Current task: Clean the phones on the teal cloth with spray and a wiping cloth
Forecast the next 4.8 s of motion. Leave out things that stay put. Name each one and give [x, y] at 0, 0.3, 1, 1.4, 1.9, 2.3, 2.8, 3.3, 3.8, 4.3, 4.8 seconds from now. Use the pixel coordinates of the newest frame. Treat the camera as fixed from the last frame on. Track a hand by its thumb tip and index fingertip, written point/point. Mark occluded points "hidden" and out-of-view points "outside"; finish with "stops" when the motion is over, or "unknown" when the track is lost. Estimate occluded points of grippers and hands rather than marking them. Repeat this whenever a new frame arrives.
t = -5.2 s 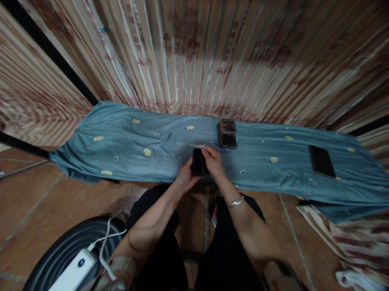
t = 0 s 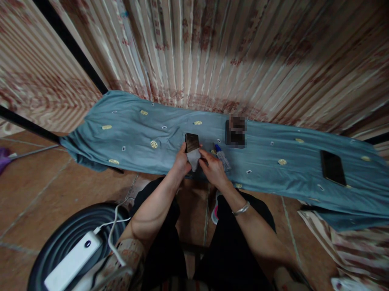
black smartphone: [192, 144] [194, 145] [197, 146] [202, 156] [206, 162] [201, 161] [196, 157] [196, 149] [199, 159] [203, 156] [202, 153]
small grey wiping cloth: [194, 158] [195, 158] [195, 159] [203, 153] [208, 150] [199, 146] [194, 147] [195, 147] [201, 143] [207, 147] [208, 150]
left hand: [185, 143]/[198, 141] [188, 145]/[200, 143] [192, 146]/[200, 144] [197, 150]/[203, 148] [204, 153]/[208, 153] [199, 151]/[203, 151] [193, 149]/[198, 143] [186, 144]/[199, 143] [196, 147]/[203, 148] [201, 149]/[208, 153] [199, 146]/[205, 155]
right hand: [199, 160]/[195, 150] [199, 158]/[197, 150] [197, 156]/[196, 149] [204, 149]/[206, 141] [211, 144]/[208, 141] [206, 152]/[199, 143] [199, 157]/[192, 149] [198, 162]/[188, 153] [204, 153]/[198, 143] [213, 149]/[206, 142] [212, 148]/[206, 143]

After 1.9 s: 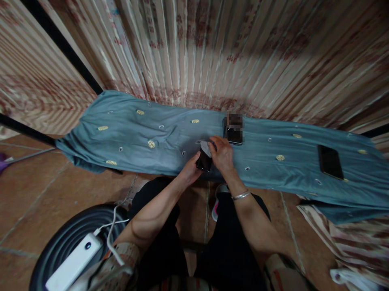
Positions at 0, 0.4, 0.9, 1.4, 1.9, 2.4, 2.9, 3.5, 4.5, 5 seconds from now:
black smartphone: [204, 160] [199, 159] [194, 156] [194, 148] [197, 158] [201, 155] [200, 152] [194, 146] [187, 145] [190, 144]
small grey wiping cloth: [205, 148] [197, 144] [192, 145] [193, 145] [199, 141] [204, 146] [206, 148] [198, 150] [190, 154] [191, 154]
left hand: [202, 152]/[206, 152] [197, 149]/[201, 149] [190, 148]/[196, 142] [184, 143]/[197, 142] [193, 146]/[201, 147] [198, 148]/[206, 151] [197, 144]/[203, 153] [191, 140]/[197, 144] [183, 141]/[189, 142] [187, 144]/[191, 145]
right hand: [209, 142]/[206, 139] [204, 150]/[197, 141] [197, 155]/[190, 148] [196, 161]/[186, 151] [202, 152]/[196, 141] [210, 147]/[204, 141] [210, 147]/[204, 141] [201, 152]/[196, 147] [195, 159]/[192, 148] [193, 157]/[196, 146]

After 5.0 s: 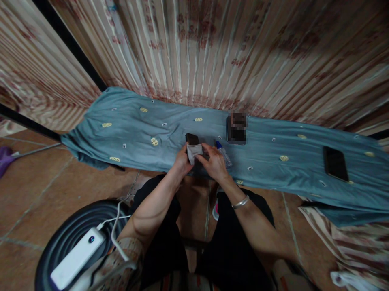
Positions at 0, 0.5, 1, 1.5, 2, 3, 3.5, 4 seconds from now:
black smartphone: [193, 142] [195, 142] [199, 143] [200, 152] [202, 155] [200, 157] [202, 158] [198, 147]
small grey wiping cloth: [194, 152] [193, 151] [198, 150] [200, 146] [212, 141] [200, 149] [203, 146] [196, 147]
left hand: [189, 142]/[194, 143] [193, 146]/[193, 145] [197, 145]/[199, 142] [195, 141]/[202, 139] [198, 143]/[208, 145] [191, 141]/[206, 144] [195, 141]/[208, 140] [188, 137]/[202, 139]
right hand: [196, 155]/[199, 145] [194, 155]/[197, 145] [198, 151]/[200, 142] [200, 147]/[204, 140] [214, 140]/[211, 139] [204, 155]/[197, 150] [206, 150]/[200, 141] [199, 156]/[190, 149]

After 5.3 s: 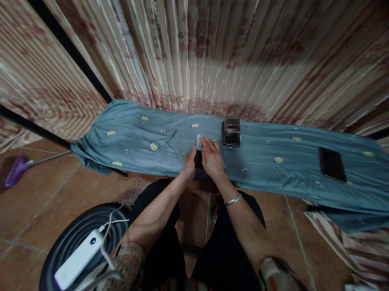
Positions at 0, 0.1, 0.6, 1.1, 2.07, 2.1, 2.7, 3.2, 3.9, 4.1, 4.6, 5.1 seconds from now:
black smartphone: [198, 157] [198, 154] [197, 152] [186, 148] [181, 149] [181, 149] [182, 148] [181, 148] [180, 147] [182, 149] [189, 154] [193, 157]
small grey wiping cloth: [199, 142] [201, 144] [201, 141] [190, 145] [185, 157] [186, 158] [182, 157] [190, 154] [188, 160] [190, 160] [192, 160] [196, 159]
left hand: [196, 145]/[201, 148] [197, 145]/[201, 149] [194, 142]/[199, 146] [181, 140]/[187, 142] [175, 147]/[183, 142] [175, 147]/[184, 142] [179, 146]/[183, 146] [177, 143]/[182, 146] [187, 145]/[181, 148] [188, 146]/[182, 147] [191, 150]/[187, 149] [193, 158]/[193, 151]
right hand: [203, 148]/[198, 139] [205, 147]/[199, 139] [203, 146]/[201, 137] [193, 150]/[190, 143] [190, 160]/[185, 157] [190, 160]/[185, 157] [185, 161]/[179, 159] [193, 157]/[189, 154] [191, 159]/[186, 158] [192, 159]/[188, 159] [194, 157]/[191, 156] [196, 153]/[193, 153]

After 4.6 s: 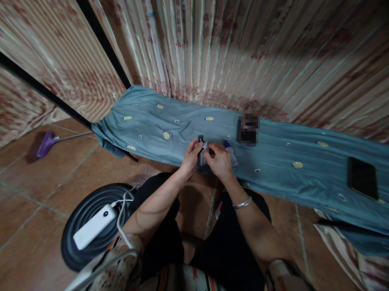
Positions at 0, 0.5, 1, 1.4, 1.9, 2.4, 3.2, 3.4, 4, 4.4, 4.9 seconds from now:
black smartphone: [201, 145] [205, 149] [208, 148] [206, 146] [203, 146] [197, 145] [195, 147] [198, 147] [206, 154] stops
small grey wiping cloth: [204, 152] [207, 151] [214, 149] [211, 149] [207, 152] [199, 151] [203, 150] [206, 149] [214, 149] stops
left hand: [204, 142]/[200, 140] [205, 150]/[206, 143] [214, 158]/[207, 143] [213, 154]/[205, 143] [209, 145]/[206, 145] [201, 139]/[201, 144] [191, 140]/[201, 137] [193, 140]/[200, 140] [202, 146]/[202, 149] [214, 151]/[210, 148] [215, 157]/[209, 149]
right hand: [206, 150]/[202, 148] [209, 146]/[206, 145] [214, 142]/[210, 147] [211, 146]/[208, 146] [207, 149]/[204, 147] [204, 155]/[199, 150] [208, 154]/[202, 149] [209, 153]/[204, 147] [213, 147]/[210, 143] [211, 145]/[208, 147] [211, 147]/[208, 147]

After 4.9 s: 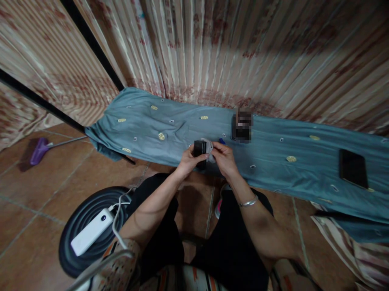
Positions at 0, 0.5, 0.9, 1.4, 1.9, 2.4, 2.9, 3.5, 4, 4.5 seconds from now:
black smartphone: [200, 151] [200, 152] [200, 146] [203, 145] [202, 149] [201, 150] [202, 150] [198, 152] [197, 151] [194, 145]
small grey wiping cloth: [209, 150] [205, 148] [205, 142] [208, 138] [207, 139] [206, 143] [208, 144] [200, 142] [199, 143] [194, 147]
left hand: [210, 155]/[204, 148] [207, 150]/[203, 146] [208, 152]/[202, 141] [209, 153]/[203, 138] [208, 157]/[205, 141] [208, 157]/[206, 143] [206, 145]/[208, 145] [197, 138]/[203, 143] [195, 138]/[203, 143] [190, 134]/[197, 142]
right hand: [205, 146]/[203, 146] [205, 147]/[198, 143] [207, 147]/[200, 138] [209, 143]/[204, 135] [210, 143]/[204, 138] [210, 143]/[202, 140] [208, 147]/[203, 135] [203, 151]/[196, 137] [202, 153]/[195, 139] [198, 157]/[189, 145]

